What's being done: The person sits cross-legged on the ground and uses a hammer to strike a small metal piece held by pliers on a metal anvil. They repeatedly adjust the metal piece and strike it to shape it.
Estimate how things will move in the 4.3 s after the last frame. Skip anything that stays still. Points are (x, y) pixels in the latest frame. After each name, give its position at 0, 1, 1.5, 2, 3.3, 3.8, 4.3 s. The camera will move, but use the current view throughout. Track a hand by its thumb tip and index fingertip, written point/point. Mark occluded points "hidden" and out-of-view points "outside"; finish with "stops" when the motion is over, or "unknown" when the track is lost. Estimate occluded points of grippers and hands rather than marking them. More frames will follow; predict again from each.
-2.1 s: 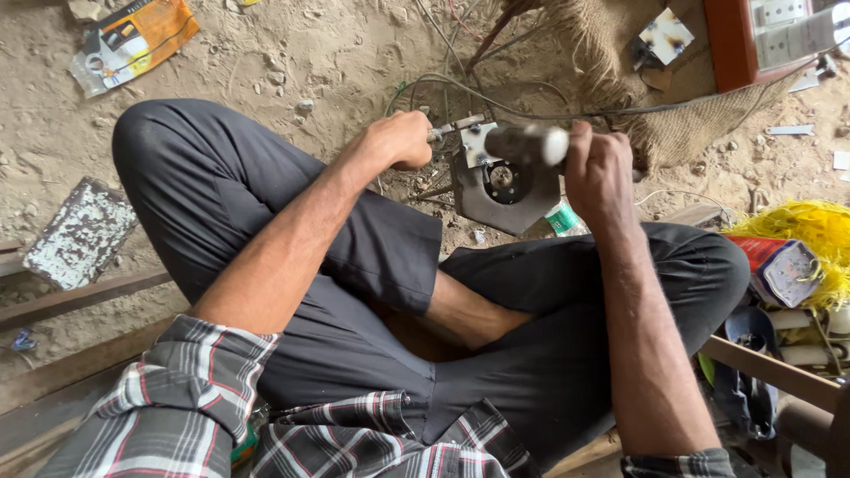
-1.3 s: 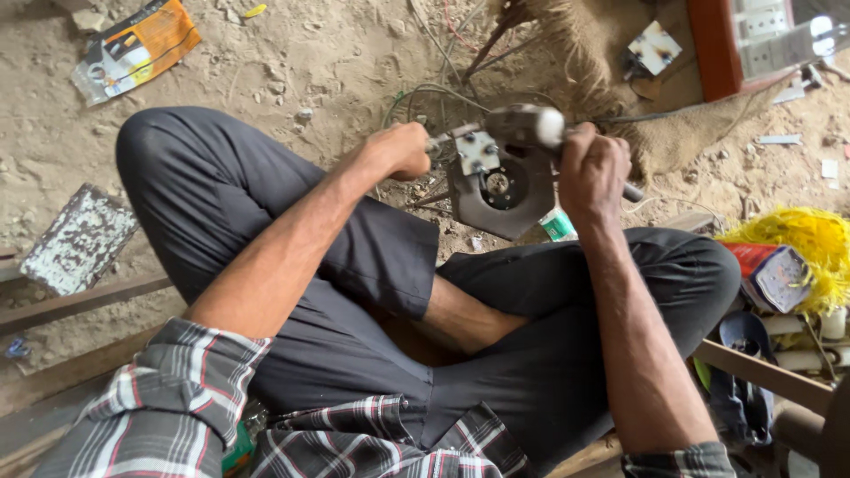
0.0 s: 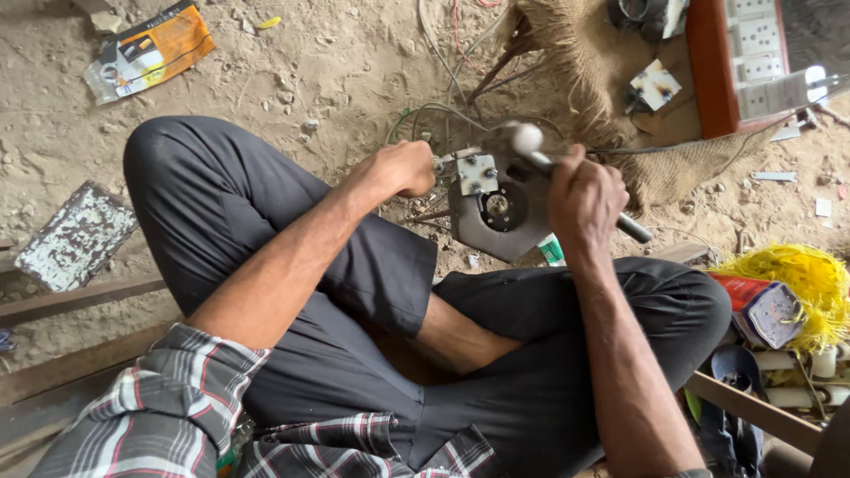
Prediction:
ball-peen hammer with dark handle: (574, 183) (570, 197) (556, 190) (562, 189) (562, 189) (567, 204) (546, 188)
pliers with dark handles: (434, 165) (428, 157) (432, 155) (432, 158) (418, 149) (419, 170) (403, 160)
square metal plate with welded ring: (477, 174) (466, 170) (474, 172) (473, 173) (458, 162) (471, 189) (443, 180)
left hand: (406, 179)/(406, 183) (403, 174)/(398, 174) (414, 174)/(409, 177) (412, 172)/(409, 179) (395, 168)/(394, 172) (402, 177)/(402, 178) (390, 171)/(402, 167)
right hand: (571, 146)/(564, 189) (551, 160)/(559, 197) (541, 164)/(543, 203) (549, 156)/(552, 193) (552, 158)/(558, 196) (544, 162)/(552, 197) (532, 154)/(540, 196)

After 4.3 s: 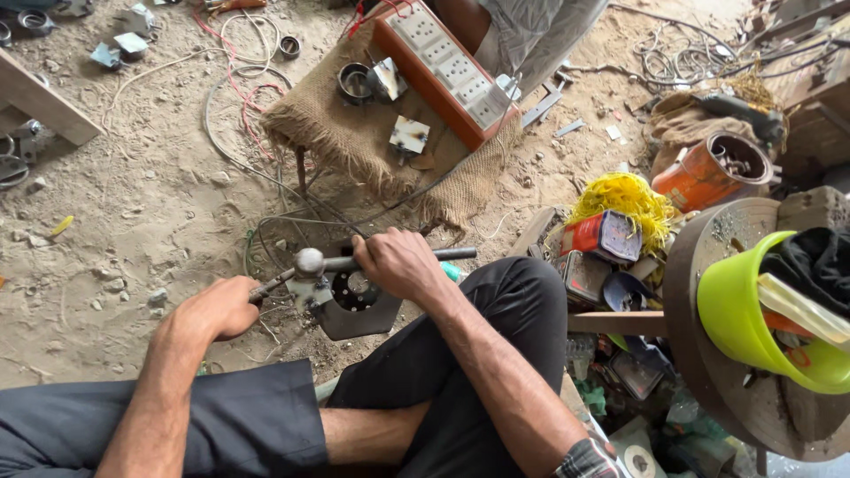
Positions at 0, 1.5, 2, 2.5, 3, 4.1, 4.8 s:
ball-peen hammer with dark handle: (382, 260) (438, 242) (435, 243) (431, 246) (429, 244) (444, 257) (443, 257)
pliers with dark handles: (256, 293) (252, 251) (252, 271) (242, 272) (223, 259) (241, 298) (263, 275)
square metal plate with welded ring: (305, 288) (300, 229) (314, 249) (316, 243) (293, 235) (332, 274) (346, 253)
left hand: (247, 312)/(260, 298) (232, 257)/(241, 258) (241, 254)/(250, 255) (236, 263)/(249, 262) (216, 253)/(229, 259) (269, 273)/(241, 267) (264, 257)/(260, 252)
right hand: (353, 241)/(383, 268) (403, 214)/(424, 243) (403, 215)/(428, 241) (398, 219)/(421, 243) (395, 219)/(419, 242) (387, 231)/(417, 252) (387, 230)/(417, 255)

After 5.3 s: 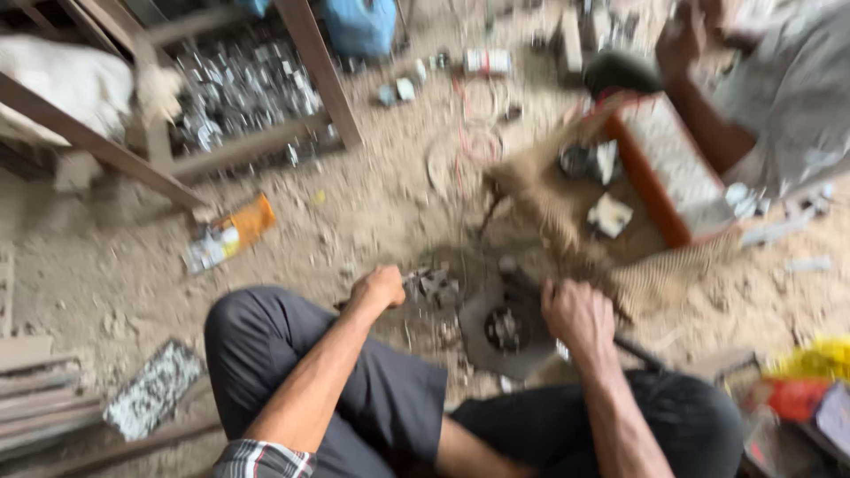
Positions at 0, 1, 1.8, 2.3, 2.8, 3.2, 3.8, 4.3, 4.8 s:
ball-peen hammer with dark handle: (582, 319) (580, 315) (570, 302) (557, 296) (577, 309) (569, 321) stops
pliers with dark handles: (398, 281) (390, 265) (393, 241) (391, 239) (386, 237) (400, 246) (458, 321) (455, 338) (460, 339)
left hand: (390, 294)/(390, 285) (395, 276)/(412, 254) (401, 259)/(409, 247) (400, 256)/(404, 245) (397, 255)/(402, 241) (407, 260)/(411, 234) (454, 325)/(467, 325) (464, 350)/(472, 336) (477, 352)/(469, 346)
right hand: (545, 277)/(564, 298) (541, 276)/(557, 304) (539, 271)/(556, 295) (531, 272)/(546, 294) (547, 293)/(565, 313) (541, 297)/(553, 299) stops

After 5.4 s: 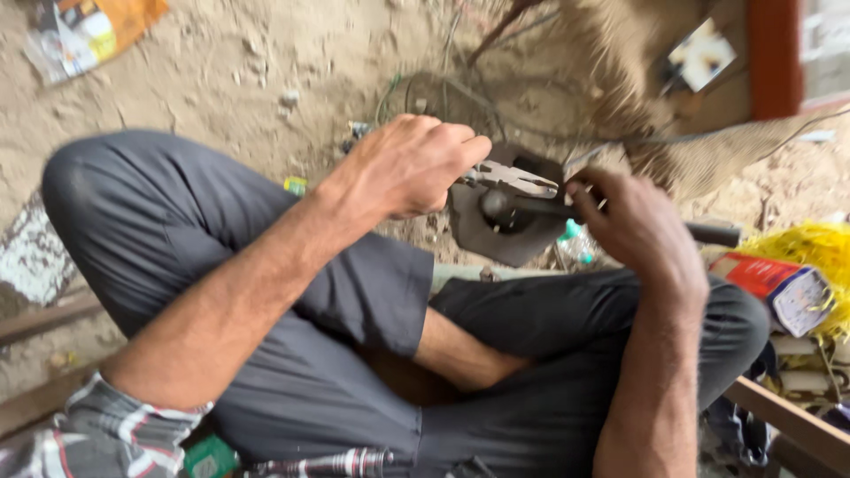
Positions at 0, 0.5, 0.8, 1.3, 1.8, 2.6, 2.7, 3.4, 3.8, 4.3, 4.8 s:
pliers with dark handles: (465, 169) (456, 117) (446, 107) (452, 107) (512, 139) (636, 118) (637, 118) (609, 131) (608, 136) (623, 134) (649, 126)
square metal plate with welded ring: (700, 56) (700, 56) (700, 56) (700, 56) (700, 56) (700, 56) (700, 56) (700, 56) (700, 56) (700, 56) (725, 52)
left hand: (445, 162)/(453, 158) (468, 143)/(473, 152) (452, 130)/(462, 130) (467, 147)/(479, 102) (489, 115)/(495, 114) (454, 87)/(449, 91) (452, 87)/(447, 91) (457, 94)/(449, 87) (460, 98)/(451, 90) (459, 100)/(454, 81) (460, 96)/(456, 80)
right hand: (573, 188)/(580, 183) (574, 187)/(583, 188) (571, 182)/(576, 176) (452, 232)/(480, 154) (509, 202)/(491, 190) (602, 174)/(617, 152) (599, 174)/(616, 154) (578, 167)/(567, 131) (578, 153)/(579, 120) (583, 146)/(581, 140) (598, 161)/(595, 131)

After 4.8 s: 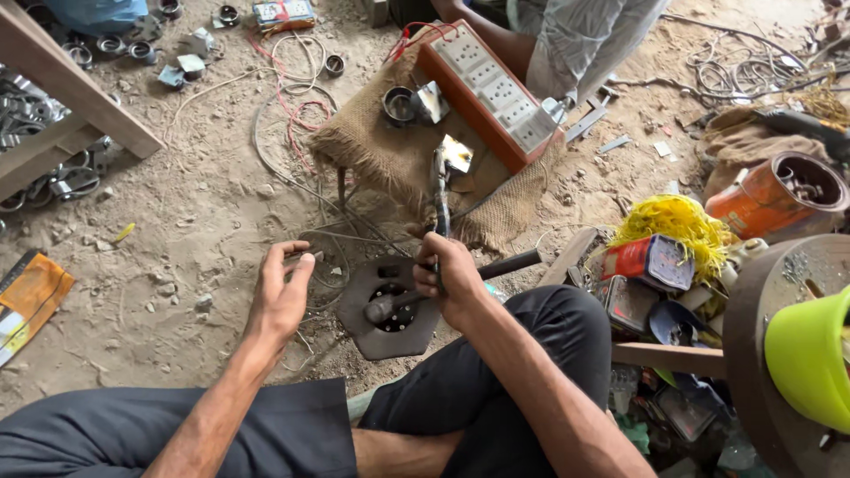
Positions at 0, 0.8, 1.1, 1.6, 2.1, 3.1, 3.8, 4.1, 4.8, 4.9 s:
pliers with dark handles: (441, 215) (398, 224) (379, 234) (431, 215) (437, 216) (415, 209) (364, 242) (356, 256) (268, 260) (251, 247)
square metal plate with welded ring: (456, 155) (408, 156) (379, 167) (448, 150) (459, 160) (429, 137) (354, 172) (334, 185) (250, 187) (262, 174)
left hand: (310, 257)/(307, 246) (322, 259)/(328, 255) (345, 270)/(349, 261) (334, 264)/(341, 254) (334, 262)/(340, 253) (344, 273)/(349, 265) (358, 273)/(361, 261) (360, 277)/(372, 278) (303, 256)/(296, 276) (292, 255)/(277, 274)
right hand: (422, 252)/(412, 233) (392, 274)/(389, 270) (382, 286)/(379, 278) (414, 260)/(414, 254) (414, 255)/(413, 239) (408, 258)/(407, 250) (377, 296)/(385, 230) (370, 307)/(387, 228) (398, 307)/(388, 254) (421, 269)/(441, 248)

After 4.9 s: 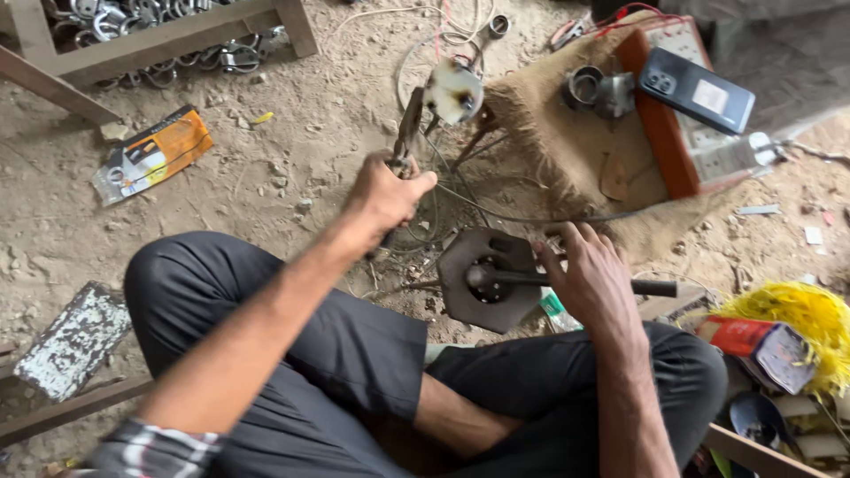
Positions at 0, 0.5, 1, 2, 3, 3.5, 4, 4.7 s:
ball-peen hammer with dark handle: (571, 281) (568, 274) (584, 255) (569, 249) (561, 268) (545, 273) (543, 268) (548, 263)
pliers with dark handles: (398, 159) (390, 225) (394, 233) (399, 239) (400, 244) (404, 246) stops
square metal plate with welded ring: (453, 93) (451, 223) (454, 233) (456, 243) (454, 251) (458, 249) (455, 255) (463, 256)
left hand: (428, 182)/(411, 194) (388, 242)/(385, 235) (385, 254)/(381, 251) (388, 256)/(385, 255) (394, 258)/(388, 257) (393, 260)/(390, 260) stops
right hand: (537, 245)/(561, 235) (524, 243)/(554, 270) (565, 218)/(567, 256) (557, 213)/(554, 252) (535, 235)/(547, 264) (514, 246)/(530, 279) (515, 240)/(534, 273) (528, 227)/(540, 265)

